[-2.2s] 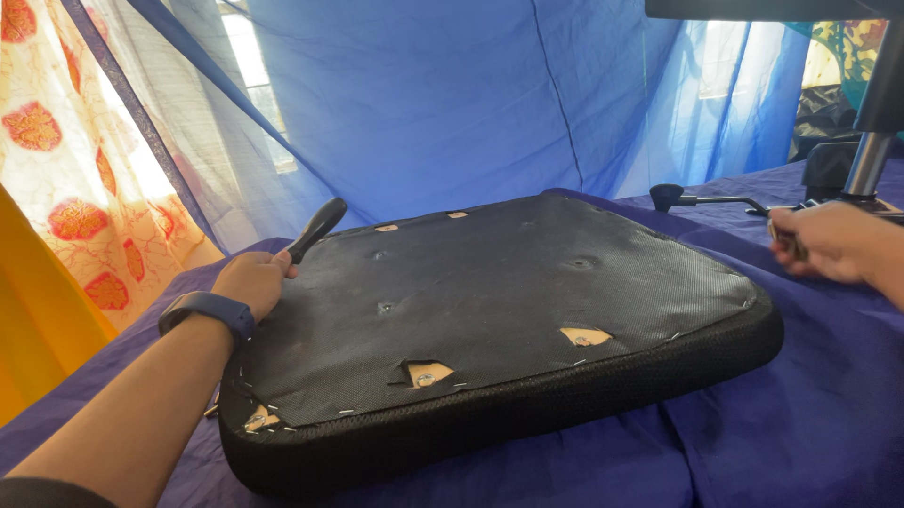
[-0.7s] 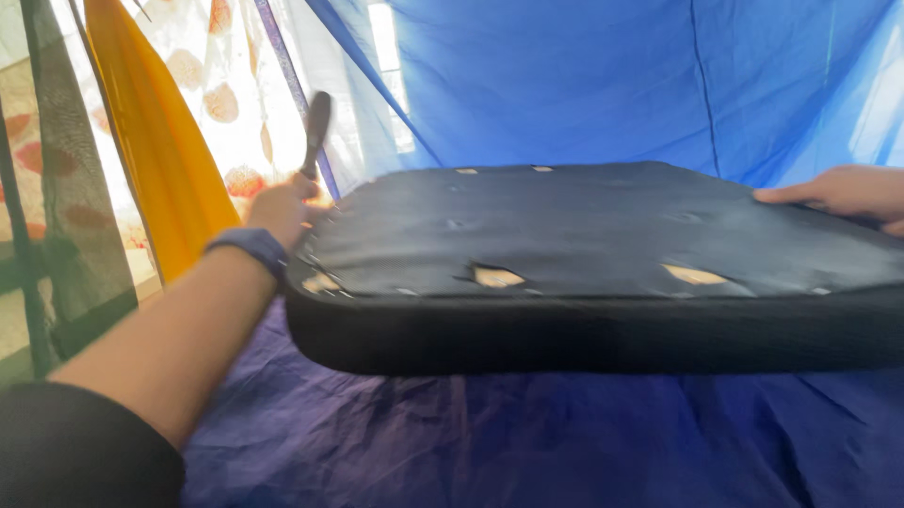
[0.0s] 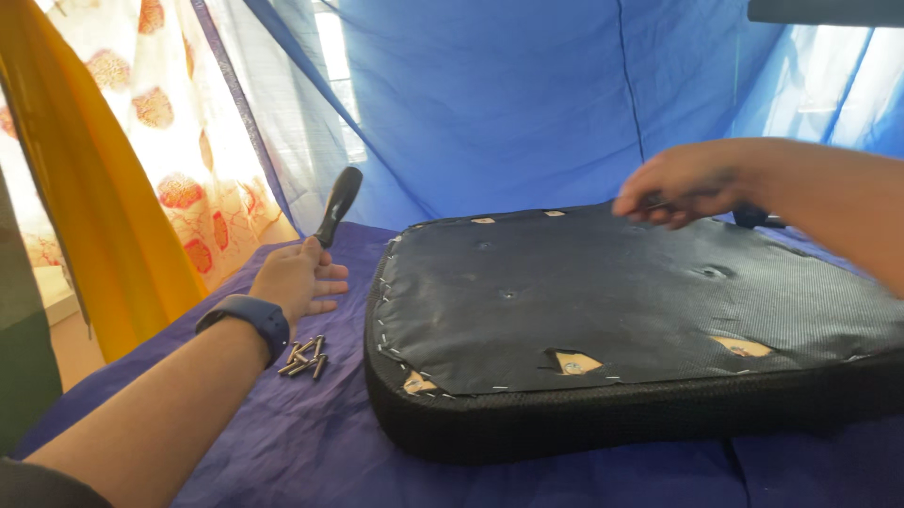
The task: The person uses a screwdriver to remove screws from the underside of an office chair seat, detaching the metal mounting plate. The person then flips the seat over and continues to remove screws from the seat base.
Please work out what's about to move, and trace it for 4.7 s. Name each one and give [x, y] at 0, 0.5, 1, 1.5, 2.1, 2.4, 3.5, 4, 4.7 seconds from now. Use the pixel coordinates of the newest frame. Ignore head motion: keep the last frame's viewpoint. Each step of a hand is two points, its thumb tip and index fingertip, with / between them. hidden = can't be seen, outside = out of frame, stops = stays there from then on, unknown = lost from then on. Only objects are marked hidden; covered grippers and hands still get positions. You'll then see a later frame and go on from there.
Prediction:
black-handled screwdriver: [326, 237] [328, 244] [301, 253] [432, 202] [760, 195] [584, 204] [459, 214] [467, 210] [466, 201]
handful of metal bolts: [653, 206] [520, 258] [390, 308] hidden hidden hidden hidden hidden hidden
single metal screw: [418, 384] [418, 384] [418, 384] [418, 384] [418, 384] [418, 384] [418, 384] [472, 347] [473, 343]
left hand: [312, 239]/[330, 263] [314, 250]/[335, 270] [288, 261]/[313, 279] [426, 223]/[430, 231] [506, 265]/[507, 255] [535, 250]/[540, 243] [461, 268]/[490, 283] [476, 288]/[487, 294] [481, 298]/[485, 291]
right hand: [620, 206]/[632, 216] [409, 265]/[401, 260] [386, 285]/[364, 290] [439, 144]/[440, 177] [797, 99]/[758, 146] [624, 112]/[572, 149] [490, 111]/[431, 114] [503, 117]/[426, 138] [507, 167]/[439, 175]

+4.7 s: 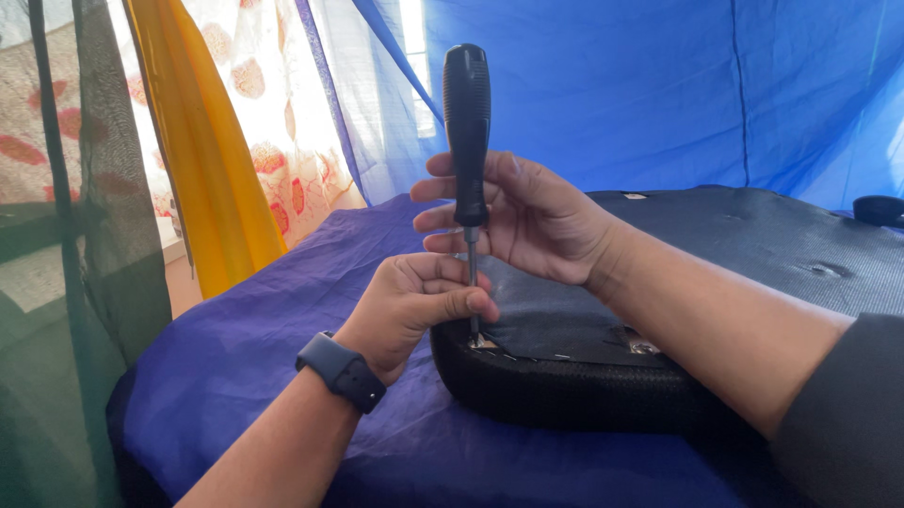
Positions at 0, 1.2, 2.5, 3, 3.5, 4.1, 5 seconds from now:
left hand: [484, 295]/[488, 288] [486, 296]/[489, 283] [487, 294]/[491, 296] [472, 274]/[483, 288] [467, 269]/[487, 284] [475, 283]/[490, 286] [481, 291]/[482, 289]
right hand: [511, 163]/[444, 171] [481, 188]/[447, 194] [478, 179]/[445, 191] [501, 161]/[442, 180] [489, 176]/[439, 177] [512, 181]/[463, 187] [499, 165]/[462, 191]

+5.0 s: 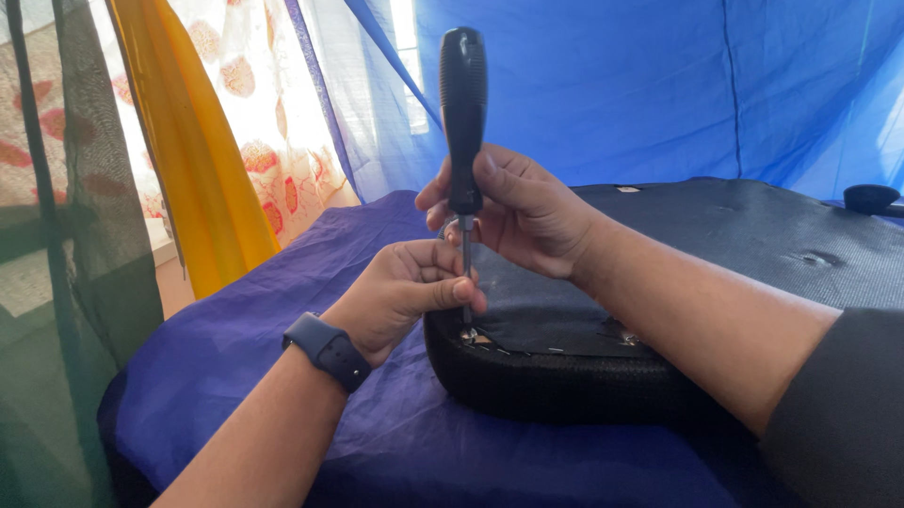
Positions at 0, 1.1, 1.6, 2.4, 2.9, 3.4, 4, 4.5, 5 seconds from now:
left hand: [471, 285]/[473, 282] [479, 287]/[482, 278] [479, 289]/[482, 287] [464, 271]/[492, 278] [468, 276]/[480, 276] [460, 263]/[477, 263] [462, 271]/[479, 267] [469, 272]/[480, 271] [470, 271]/[478, 264]
right hand: [485, 156]/[449, 183] [470, 177]/[425, 141] [478, 185]/[439, 166] [471, 181]/[441, 175] [461, 178]/[436, 179] [463, 175]/[427, 176] [475, 176]/[437, 170] [468, 176]/[446, 175] [467, 172]/[440, 177]

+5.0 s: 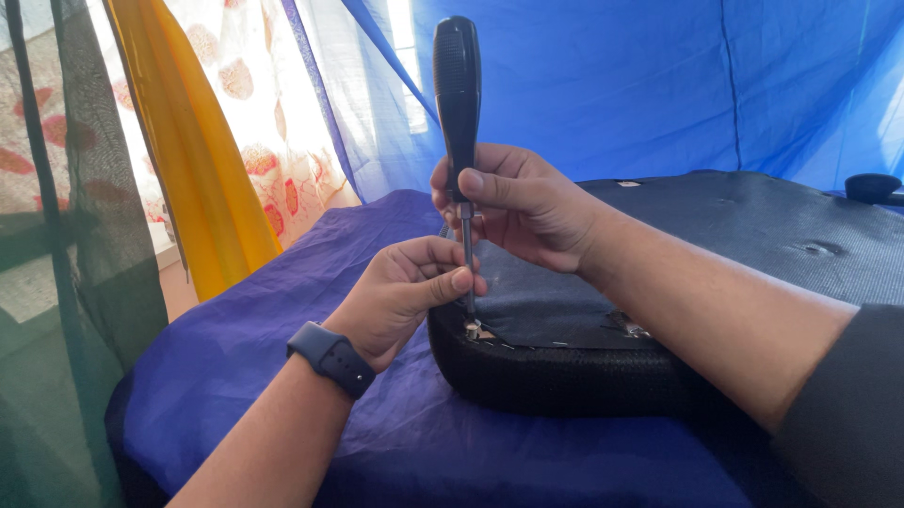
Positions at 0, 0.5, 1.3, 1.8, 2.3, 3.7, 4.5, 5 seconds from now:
right hand: [461, 173]/[435, 178] [459, 170]/[424, 172] [478, 164]/[430, 170] [472, 172]/[419, 172] [471, 160]/[421, 170] [495, 150]/[426, 155] [462, 163]/[412, 156] [462, 188]/[433, 162]

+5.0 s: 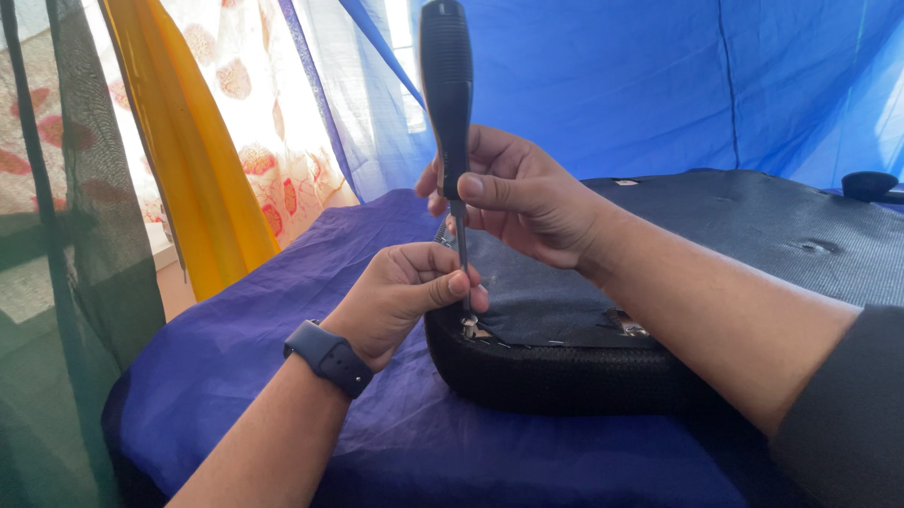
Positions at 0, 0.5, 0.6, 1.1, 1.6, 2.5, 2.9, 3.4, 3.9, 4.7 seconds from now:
black-handled screwdriver: [455, 162] [438, 166] [428, 169] [472, 163] [484, 174] [501, 187] [497, 181] [487, 183] [521, 165] [632, 176]
single metal screw: [469, 325] [469, 326] [471, 326] [440, 378] [393, 471] hidden hidden hidden hidden hidden
left hand: [464, 276]/[473, 280] [463, 281]/[469, 275] [465, 282]/[468, 279] [465, 338]/[489, 270] [403, 356]/[410, 314] outside unknown
right hand: [462, 186]/[433, 160] [463, 166]/[442, 150] [453, 171]/[438, 151] [486, 159]/[458, 146] [493, 155]/[471, 152] [508, 161]/[484, 163] [507, 160]/[484, 162] [493, 160]/[469, 164] [530, 137]/[509, 146] [646, 125]/[605, 148]

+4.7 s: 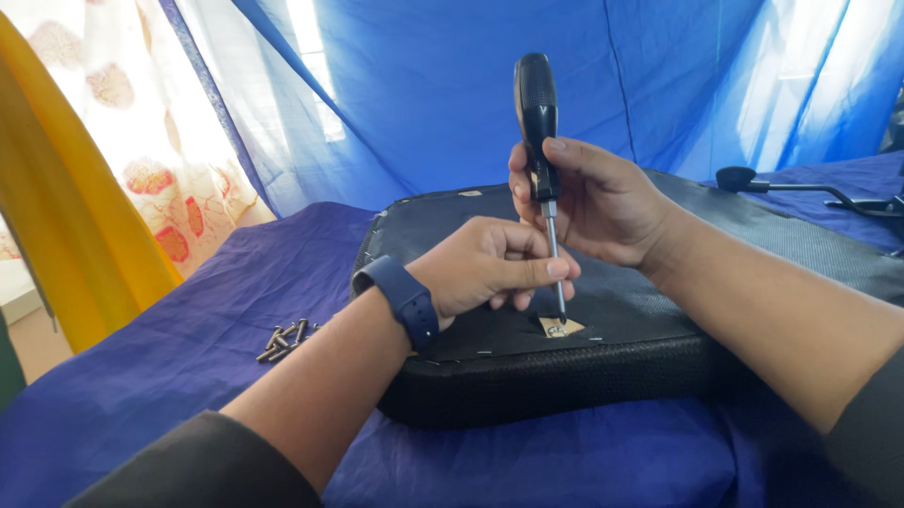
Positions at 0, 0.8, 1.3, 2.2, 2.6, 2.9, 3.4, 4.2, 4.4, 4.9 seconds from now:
black-handled screwdriver: [545, 190] [552, 190] [563, 188] [564, 188] [555, 192] [549, 190] [558, 189] stops
left hand: [570, 263]/[571, 276] [564, 275]/[568, 290] [552, 262]/[578, 257] [571, 268]/[592, 270] [566, 272]/[570, 271] [567, 278]/[576, 274] [568, 276]/[580, 276] [566, 279]/[580, 278] [557, 260]/[576, 254] [559, 269]/[568, 268]
right hand: [553, 142]/[519, 165] [572, 143]/[508, 164] [583, 159]/[534, 167] [581, 151]/[515, 153] [571, 153]/[549, 181] [560, 168]/[531, 188] [578, 152]/[544, 168] [593, 105]/[526, 126] [587, 113]/[525, 134] [519, 24]/[532, 86]

